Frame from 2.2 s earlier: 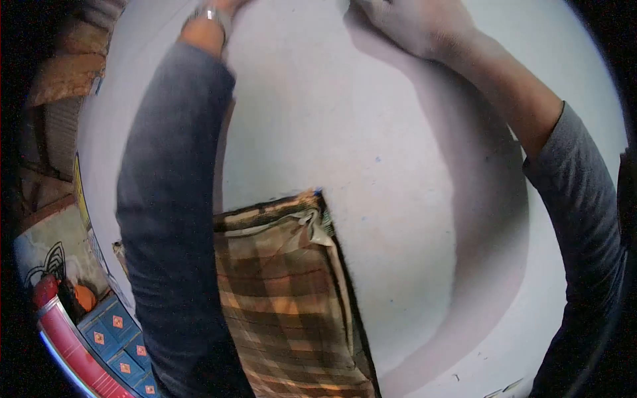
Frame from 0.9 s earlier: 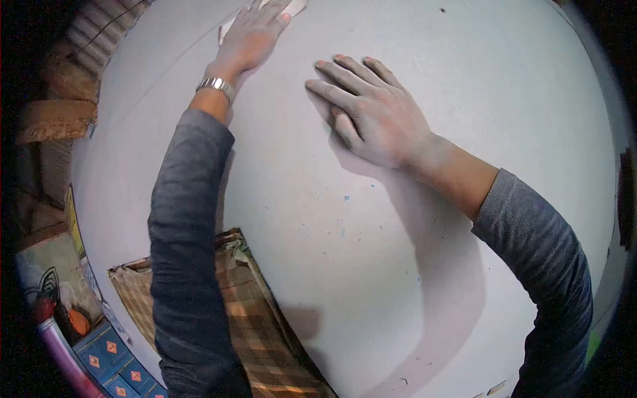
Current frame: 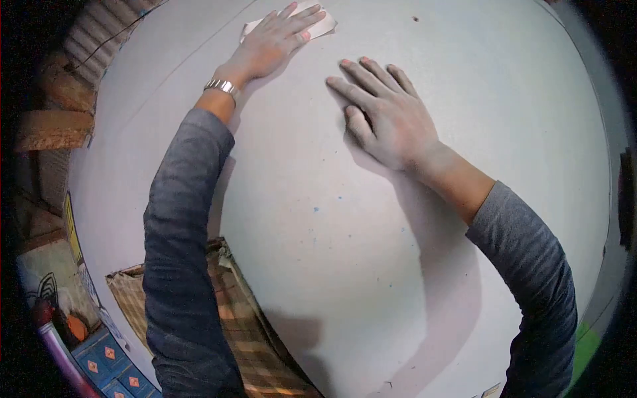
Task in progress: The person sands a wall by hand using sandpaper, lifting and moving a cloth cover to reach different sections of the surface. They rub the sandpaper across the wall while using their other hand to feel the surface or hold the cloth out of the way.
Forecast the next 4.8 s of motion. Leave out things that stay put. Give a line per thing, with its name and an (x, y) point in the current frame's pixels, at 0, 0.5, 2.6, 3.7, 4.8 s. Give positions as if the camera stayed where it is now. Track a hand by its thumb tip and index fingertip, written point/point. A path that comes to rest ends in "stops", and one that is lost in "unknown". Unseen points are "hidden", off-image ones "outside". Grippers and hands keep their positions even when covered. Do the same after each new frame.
white sandpaper sheet: (289, 26) (300, 33) hidden (261, 91) hidden
left hand: (305, 23)/(305, 9) (254, 25)/(274, 20) (221, 139)/(212, 101) (212, 238)/(225, 231) (229, 266)/(231, 280)
right hand: (356, 106)/(340, 74) (238, 58)/(237, 20) (404, 14)/outside (238, 55)/(247, 31) (181, 154)/(184, 115)

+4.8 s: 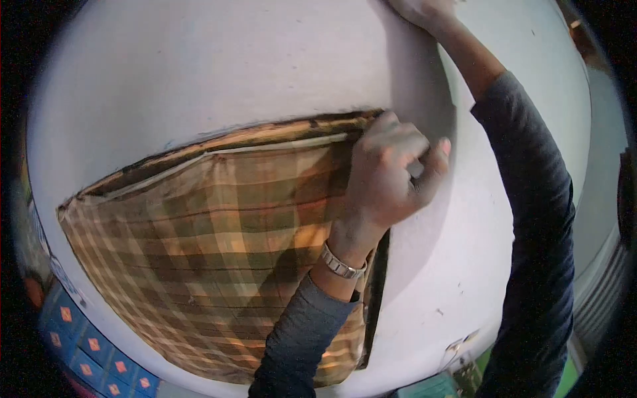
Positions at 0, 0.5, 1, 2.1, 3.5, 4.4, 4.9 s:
white sandpaper sheet: hidden (398, 34) (322, 60) (175, 105) (448, 114) (480, 142) (478, 202)
left hand: (442, 141)/(411, 165) (442, 144)/(413, 166) (442, 134)/(414, 160) (443, 141)/(433, 119) (425, 134)/(417, 120) (407, 107)/(406, 132) (401, 108)/(405, 127)
right hand: outside (382, 60)/(352, 13) (336, 68)/(295, 25) (181, 111)/(153, 97) (435, 140)/(430, 84) (457, 180)/(465, 124) (472, 209)/(483, 163)

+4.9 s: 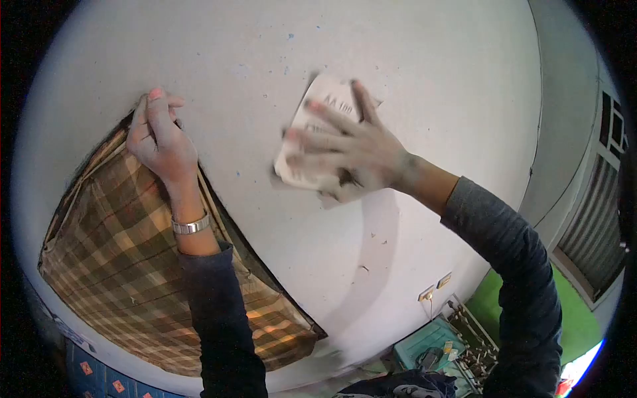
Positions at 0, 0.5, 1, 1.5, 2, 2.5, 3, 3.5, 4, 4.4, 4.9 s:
white sandpaper sheet: (326, 134) (389, 61) (362, 107) (357, 116) (402, 100) (377, 215) (368, 119) (273, 154) (260, 146) (250, 140) (239, 134)
left hand: (155, 89)/(178, 98) (154, 90)/(180, 100) (153, 94)/(179, 102) (156, 93)/(177, 101) (296, 152)/(305, 105) (330, 236)/(328, 203) (230, 74)/(226, 25) outside outside outside outside
right hand: (324, 145)/(316, 87) (348, 95)/(361, 45) (351, 146)/(341, 102) (347, 142)/(341, 90) (349, 153)/(343, 111) (368, 230)/(367, 198) (345, 145)/(354, 116) (273, 155)/(250, 122) (255, 56)/(253, 27) (242, 71)/(236, 49) (235, 89)/(211, 49)

